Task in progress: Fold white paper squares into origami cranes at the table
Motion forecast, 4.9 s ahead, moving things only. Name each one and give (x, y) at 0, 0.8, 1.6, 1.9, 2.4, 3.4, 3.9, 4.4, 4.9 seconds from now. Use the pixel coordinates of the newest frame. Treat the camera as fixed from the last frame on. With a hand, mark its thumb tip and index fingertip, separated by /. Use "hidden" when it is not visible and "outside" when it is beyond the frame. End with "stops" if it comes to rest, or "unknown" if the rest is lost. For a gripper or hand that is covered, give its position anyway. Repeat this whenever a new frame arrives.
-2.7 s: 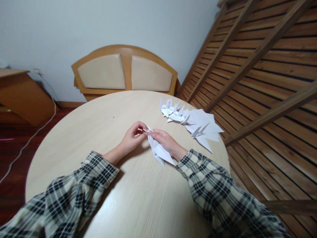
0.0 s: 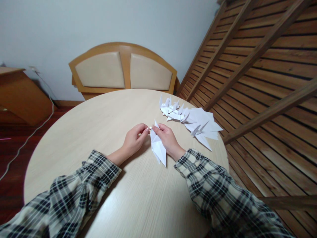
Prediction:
white origami paper crane: (158, 145) (159, 147) (153, 148) (151, 148) (152, 150) (152, 149) (152, 147) (149, 143) (149, 139)
left hand: (149, 130)/(148, 134) (150, 130)/(149, 135) (148, 130)/(145, 136) (146, 129)/(144, 135) (150, 130)/(147, 137) (150, 129)/(148, 135) (149, 127)/(147, 134) (147, 127)/(145, 132) (145, 123)/(144, 129)

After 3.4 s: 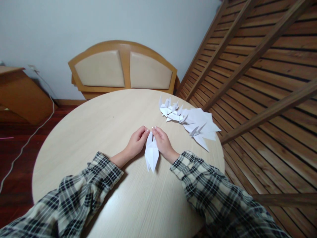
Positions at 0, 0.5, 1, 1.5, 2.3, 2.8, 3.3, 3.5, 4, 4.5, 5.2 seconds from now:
white origami paper crane: (152, 150) (152, 148) (149, 145) (149, 140) (146, 134) (145, 130) (147, 135) (149, 133) (148, 129) (149, 134) (151, 133)
left hand: (150, 131)/(148, 137) (149, 129)/(147, 136) (147, 129)/(145, 134) (145, 125)/(144, 131) (146, 125)/(145, 128) (144, 122)/(143, 127) (147, 128)/(147, 127) (148, 129)/(147, 130) (146, 128)/(143, 134) (147, 130)/(147, 136) (146, 129)/(145, 135)
right hand: (152, 129)/(152, 136) (151, 130)/(153, 135) (151, 129)/(150, 134) (148, 131)/(147, 133) (148, 131)/(147, 136) (149, 128)/(148, 137) (150, 132)/(149, 128) (154, 128)/(153, 124) (158, 122)/(156, 123) (149, 129)/(150, 137) (154, 126)/(154, 133)

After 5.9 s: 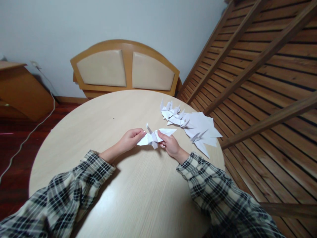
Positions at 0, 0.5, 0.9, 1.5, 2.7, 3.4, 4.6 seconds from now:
white origami paper crane: (154, 138) (155, 136) (155, 137) (153, 136) (157, 132) (156, 130) (156, 127)
left hand: (146, 133)/(145, 140) (146, 132)/(144, 138) (146, 132)/(145, 139) (145, 131)/(144, 137) (141, 127)/(136, 138) (136, 123)/(134, 133) (124, 118)/(128, 123)
right hand: (157, 131)/(158, 138) (159, 129)/(159, 136) (159, 130)/(159, 138) (158, 129)/(156, 134) (170, 123)/(165, 133) (171, 123)/(166, 131) (166, 128)/(169, 135)

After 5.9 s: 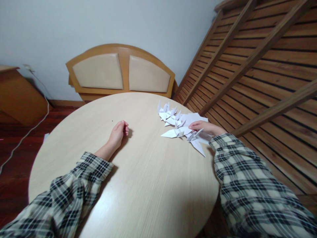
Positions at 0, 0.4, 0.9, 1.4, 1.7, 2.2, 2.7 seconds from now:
left hand: (124, 122)/(128, 125) (125, 122)/(128, 126) (127, 124)/(129, 122) (143, 150)/(140, 130) (143, 150)/(142, 135) (142, 150)/(142, 137) unknown
right hand: (189, 129)/(190, 131) (190, 125)/(191, 128) (192, 116)/(186, 110) (147, 153)/(148, 133) (146, 154)/(146, 136) (146, 153)/(146, 138) unknown

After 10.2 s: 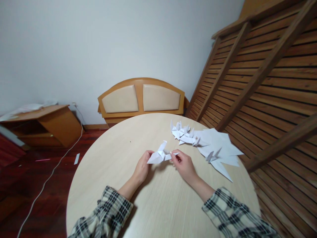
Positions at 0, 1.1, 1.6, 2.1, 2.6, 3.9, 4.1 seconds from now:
left hand: (148, 153)/(155, 155) (158, 163)/(158, 154) (158, 160)/(156, 159) (158, 157)/(154, 161) (157, 157)/(152, 152) (164, 167)/(156, 156) (162, 164)/(157, 162)
right hand: (171, 154)/(170, 158) (165, 160)/(164, 161) (164, 160)/(163, 162) (165, 160)/(164, 164) (161, 165)/(162, 160) (166, 159)/(167, 158) (166, 159)/(166, 157)

